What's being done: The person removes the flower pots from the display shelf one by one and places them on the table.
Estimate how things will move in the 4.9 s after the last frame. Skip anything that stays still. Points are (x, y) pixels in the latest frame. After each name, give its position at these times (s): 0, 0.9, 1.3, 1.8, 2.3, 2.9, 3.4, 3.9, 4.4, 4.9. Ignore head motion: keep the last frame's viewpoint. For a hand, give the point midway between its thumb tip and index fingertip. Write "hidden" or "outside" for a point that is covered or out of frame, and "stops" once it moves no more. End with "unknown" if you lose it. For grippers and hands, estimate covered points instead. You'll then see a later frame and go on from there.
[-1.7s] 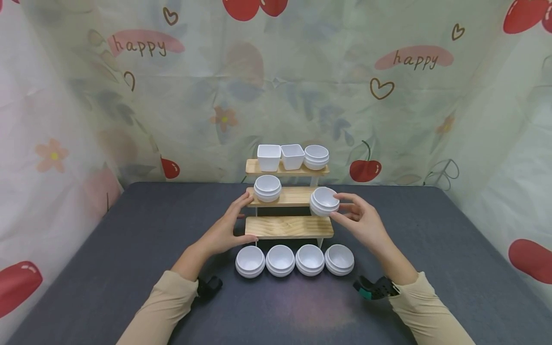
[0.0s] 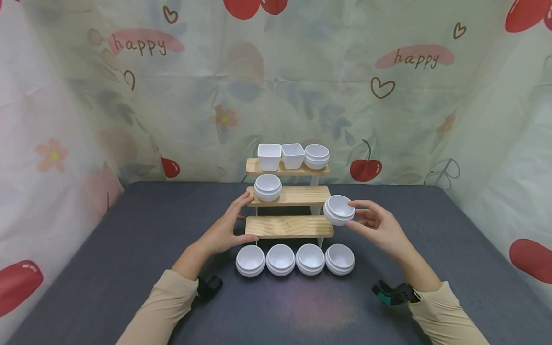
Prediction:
round white flower pot: (339, 210) (352, 216) (357, 220) (364, 226) (369, 231) (370, 239) (371, 244) (369, 247) (369, 251) (369, 255)
right hand: (345, 213) (358, 218) (364, 222) (371, 227) (376, 232) (378, 239) (378, 243) (377, 246) (376, 249) (376, 253)

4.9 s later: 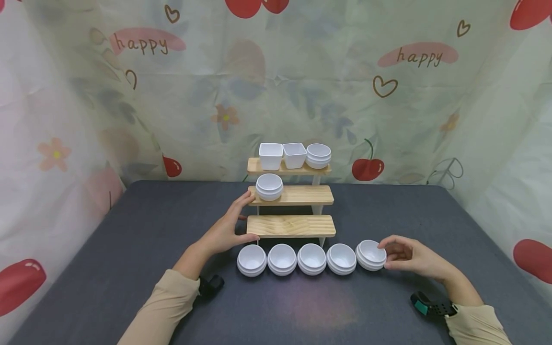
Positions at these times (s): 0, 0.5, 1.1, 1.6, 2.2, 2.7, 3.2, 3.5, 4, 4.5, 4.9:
right hand: (378, 253) (378, 255) (378, 256) (379, 252) (374, 236) (345, 215) (309, 200) (294, 194) (280, 189) (276, 188) (274, 188)

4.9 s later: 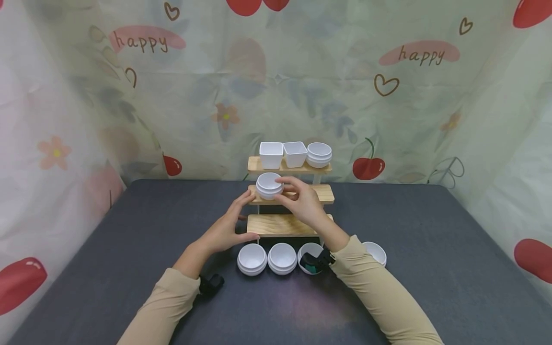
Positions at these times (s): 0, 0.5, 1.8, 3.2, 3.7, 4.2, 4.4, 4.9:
round white flower pot: (270, 186) (271, 187) (277, 193) (280, 204) (280, 208) (281, 213) (280, 215) (280, 220)
right hand: (274, 187) (276, 188) (283, 196) (288, 207) (288, 211) (288, 215) (288, 217) (288, 223)

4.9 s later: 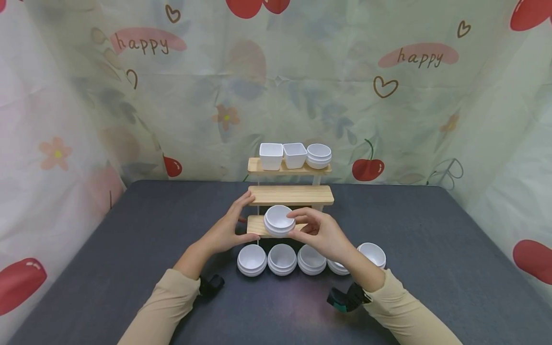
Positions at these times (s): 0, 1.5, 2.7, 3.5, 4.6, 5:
round white flower pot: (279, 220) (270, 244) (263, 263) (258, 274) (254, 285) (252, 289)
right hand: (288, 223) (279, 245) (273, 262) (270, 271) (265, 283) (263, 286)

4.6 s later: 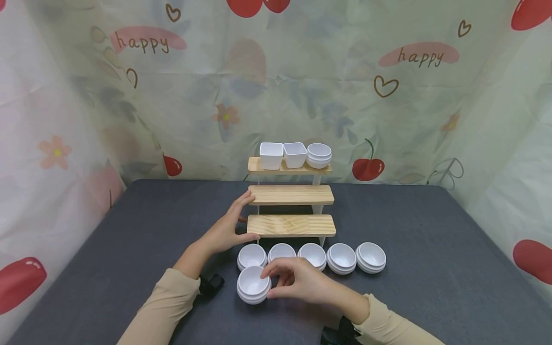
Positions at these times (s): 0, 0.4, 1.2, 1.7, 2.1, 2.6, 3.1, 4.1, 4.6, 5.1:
right hand: (265, 283) (263, 286) (261, 289) (260, 289) (260, 290) (261, 289) (262, 283) (287, 219) (311, 185) (327, 160)

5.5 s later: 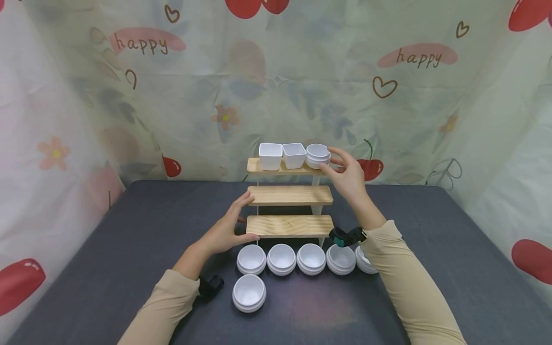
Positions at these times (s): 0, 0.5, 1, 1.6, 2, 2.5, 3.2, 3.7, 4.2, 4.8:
round white flower pot: (318, 156) (318, 156) (318, 156) (321, 157) (323, 159) (323, 161) (323, 168) (320, 175) (318, 180) (312, 193)
right hand: (322, 157) (321, 157) (322, 158) (325, 159) (326, 161) (327, 164) (328, 170) (326, 179) (324, 186) (319, 197)

